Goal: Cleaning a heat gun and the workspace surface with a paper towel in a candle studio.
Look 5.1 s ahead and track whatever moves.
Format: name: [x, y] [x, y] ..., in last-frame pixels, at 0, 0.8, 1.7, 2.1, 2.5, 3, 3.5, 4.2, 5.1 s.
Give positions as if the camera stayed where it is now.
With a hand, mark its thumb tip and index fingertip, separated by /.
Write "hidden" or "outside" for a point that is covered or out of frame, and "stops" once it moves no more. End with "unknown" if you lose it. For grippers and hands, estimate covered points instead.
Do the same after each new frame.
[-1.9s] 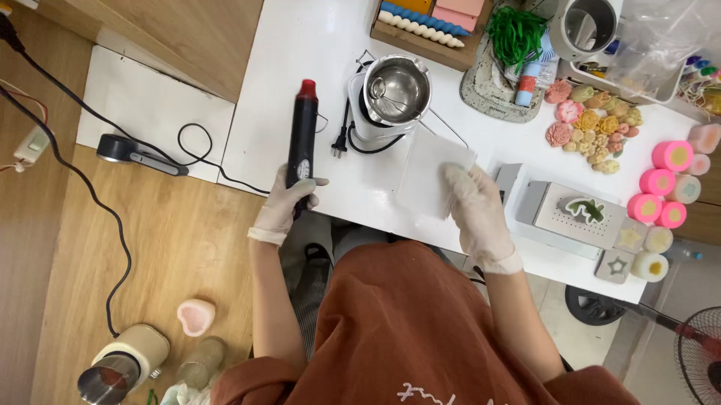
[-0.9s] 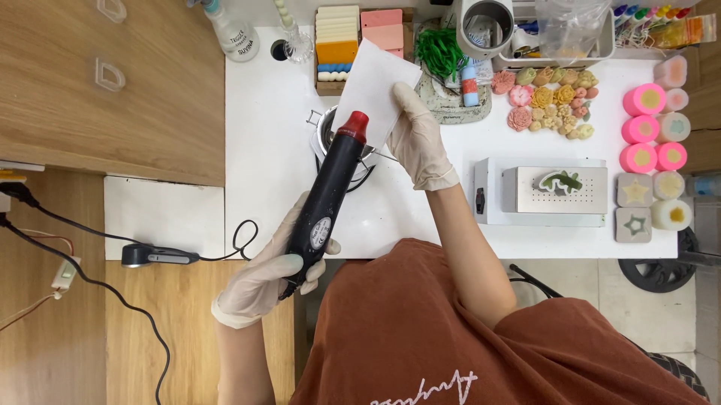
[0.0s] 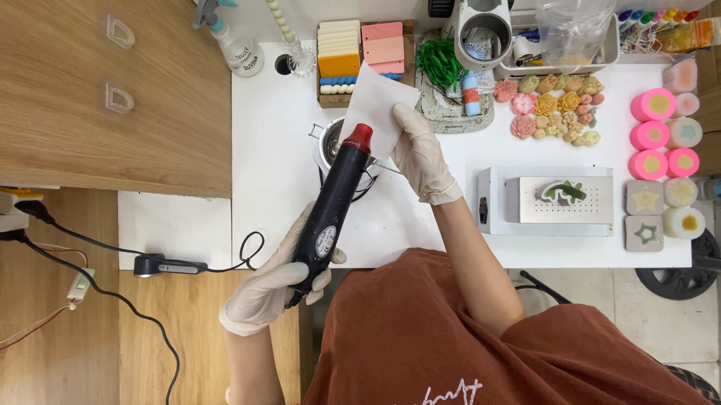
black heat gun with red nozzle: [331, 213] [332, 213] [324, 202] [322, 165] [312, 173] [318, 186] [312, 166] [286, 177] [312, 181]
white paper towel: [380, 110] [383, 108] [394, 100] [317, 190] [304, 223] [323, 124] [296, 169] [296, 181] [312, 111]
left hand: [300, 266]/[319, 205] [302, 264]/[320, 202] [312, 264]/[314, 195] [347, 243]/[318, 198] [327, 247]/[318, 226] [319, 240]/[293, 200] [315, 238]/[289, 204] [231, 246]/[305, 212] [274, 207]/[319, 195]
right hand: [402, 108]/[383, 96] [404, 107]/[386, 94] [418, 107]/[403, 102] [337, 218]/[289, 208] [331, 248]/[281, 247] [327, 160]/[293, 142] [333, 200]/[271, 194] [332, 201]/[276, 204] [331, 157]/[275, 147]

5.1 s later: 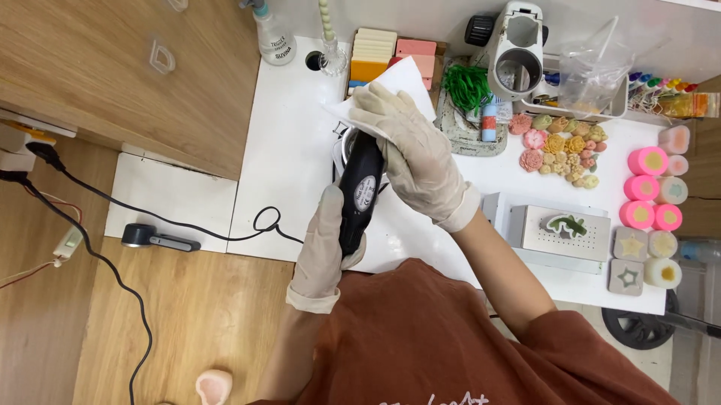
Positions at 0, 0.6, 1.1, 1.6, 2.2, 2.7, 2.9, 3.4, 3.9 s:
black heat gun with red nozzle: [365, 169] [364, 152] [349, 155] [341, 151] [331, 145] [322, 136] [326, 137] [328, 134] [336, 137]
white paper towel: [389, 99] [359, 178] [348, 208] [352, 169] [369, 219] [422, 180] [439, 151] [350, 210] [352, 205]
left hand: [328, 187]/[366, 184] [370, 220]/[324, 172] [292, 197]/[357, 209] [282, 211]/[340, 171] [275, 189]/[338, 152] [294, 162]/[345, 165] [308, 162]/[346, 162] [299, 165]/[343, 162] [303, 165]/[346, 174]
right hand: [392, 147]/[349, 127] [363, 216]/[338, 192] [362, 242]/[334, 219] [376, 202]/[341, 186] [381, 250]/[350, 221] [464, 175]/[452, 176] [485, 150]/[469, 140] [353, 245]/[339, 212] [356, 246]/[341, 218]

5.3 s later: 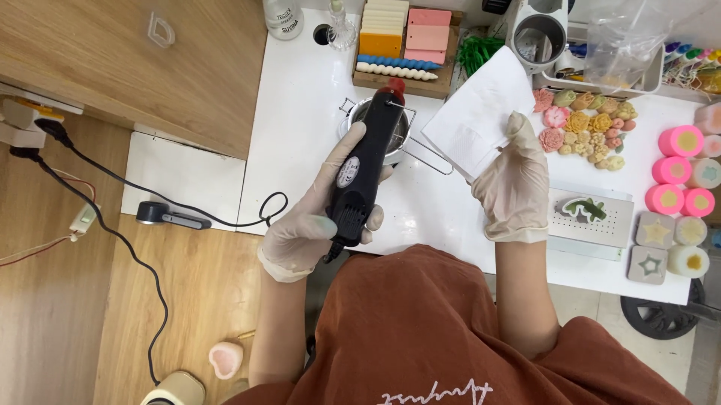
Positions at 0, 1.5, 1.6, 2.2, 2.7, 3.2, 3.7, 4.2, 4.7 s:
black heat gun with red nozzle: [364, 166] [430, 202] [434, 205] [436, 187] [410, 180] [403, 190] [398, 197] [418, 176] [434, 154]
white paper towel: [479, 113] [483, 115] [481, 119] [489, 134] [492, 129] [507, 133] [522, 127] [549, 141] [542, 167]
left hand: [330, 232]/[357, 129] [385, 242]/[408, 178] [392, 245]/[410, 181] [389, 213]/[421, 164] [352, 191]/[403, 154] [345, 198]/[399, 158] [336, 199]/[399, 171] [357, 192]/[408, 149] [385, 215]/[418, 139]
right hand: [515, 117]/[502, 93] [507, 125]/[488, 115] [503, 129]/[482, 118] [501, 146]/[483, 136] [515, 142]/[505, 111] [534, 149]/[522, 119] [550, 149]/[543, 121] [577, 158]/[566, 129] [547, 205]/[554, 166]

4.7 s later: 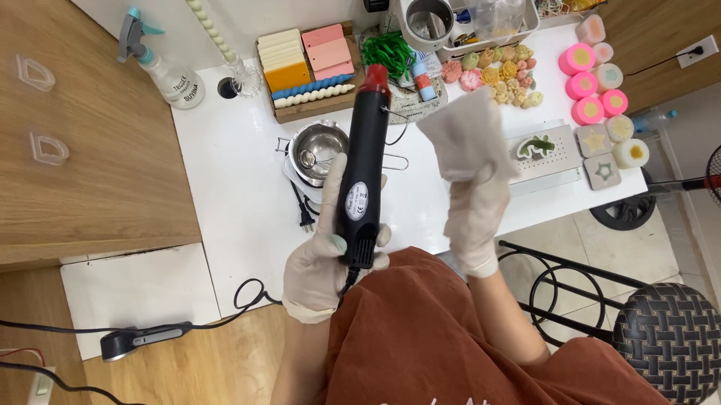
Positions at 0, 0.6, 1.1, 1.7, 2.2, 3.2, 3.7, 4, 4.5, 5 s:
black heat gun with red nozzle: [365, 166] [351, 159] [363, 157] [365, 148] [364, 152] [338, 136] [320, 142] [302, 144] [306, 145] [314, 140]
white paper towel: [467, 135] [362, 206] [373, 155] [379, 94] [386, 130] [351, 126] [339, 175] [340, 211] stops
left hand: [344, 246]/[346, 156] [303, 195]/[327, 155] [314, 198]/[355, 184] [363, 245]/[343, 163] [333, 223]/[343, 159] [317, 175]/[342, 155] [296, 171]/[334, 157] [279, 167]/[315, 145] [279, 165]/[327, 151] [276, 151]/[316, 146]
right hand: [487, 167]/[477, 129] [374, 237]/[350, 201] [381, 193]/[353, 168] [380, 138]/[354, 98] [402, 167]/[376, 137] [354, 174]/[327, 137] [351, 207]/[326, 170] [356, 250]/[327, 213] [353, 238]/[321, 205] [355, 244]/[322, 227]

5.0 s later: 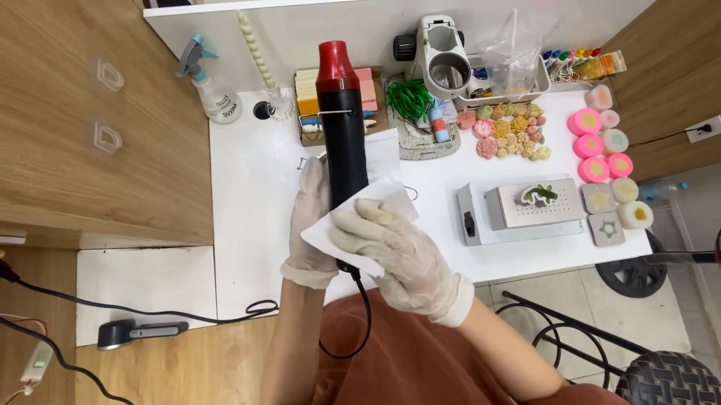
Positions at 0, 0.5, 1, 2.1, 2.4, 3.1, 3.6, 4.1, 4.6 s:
black heat gun with red nozzle: [345, 155] [356, 155] [303, 199] [205, 191] [256, 199] [256, 211] [228, 206] [241, 206] [210, 236]
white paper towel: [360, 219] [375, 245] [373, 288] [368, 198] [358, 199] [357, 243] [343, 317] [309, 296] [314, 282]
left hand: [310, 161]/[345, 161] [324, 164]/[364, 145] [273, 201]/[285, 153] [161, 187]/[202, 156] [264, 206]/[276, 185] [253, 204]/[264, 191] [204, 210]/[239, 189] [186, 208]/[259, 177] [168, 254]/[228, 211]
right hand: [373, 251]/[346, 230] [394, 276]/[361, 247] [402, 321]/[366, 297] [386, 201]/[362, 180] [378, 195]/[354, 177] [353, 236]/[343, 203] [331, 315]/[304, 300] [317, 304]/[281, 269] [319, 290]/[275, 243]

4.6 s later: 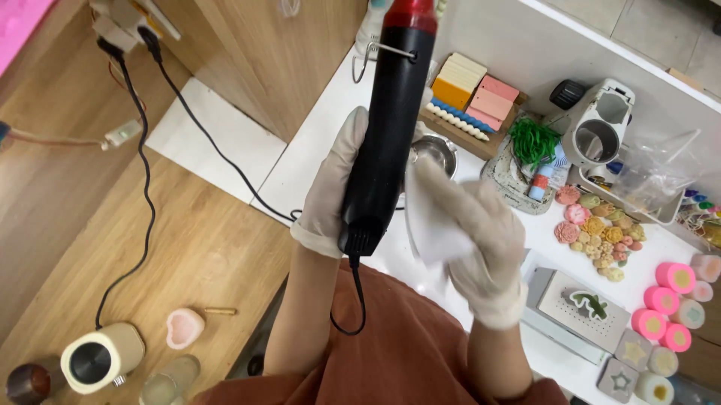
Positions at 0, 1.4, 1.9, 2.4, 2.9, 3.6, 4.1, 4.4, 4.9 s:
black heat gun with red nozzle: [386, 126] [368, 217] [301, 244] [306, 258] [280, 226] [247, 206] [259, 194] [254, 188] [225, 162]
white paper towel: [434, 219] [481, 212] [495, 219] [539, 234] [498, 235] [374, 220] [370, 215] [359, 207] [315, 135]
left hand: [358, 114]/[408, 119] [382, 255]/[366, 199] [323, 261]/[300, 236] [310, 275]/[284, 243] [271, 223]/[286, 222] [230, 199]/[256, 207] [263, 197]/[279, 199] [258, 191]/[275, 194] [231, 165]/[239, 165]
right hand: [425, 229]/[436, 166] [497, 204]/[496, 191] [506, 212]/[484, 200] [552, 220]/[533, 209] [503, 227]/[491, 211] [376, 205]/[366, 212] [373, 204]/[375, 204] [359, 198]/[360, 211] [319, 139]/[309, 124]

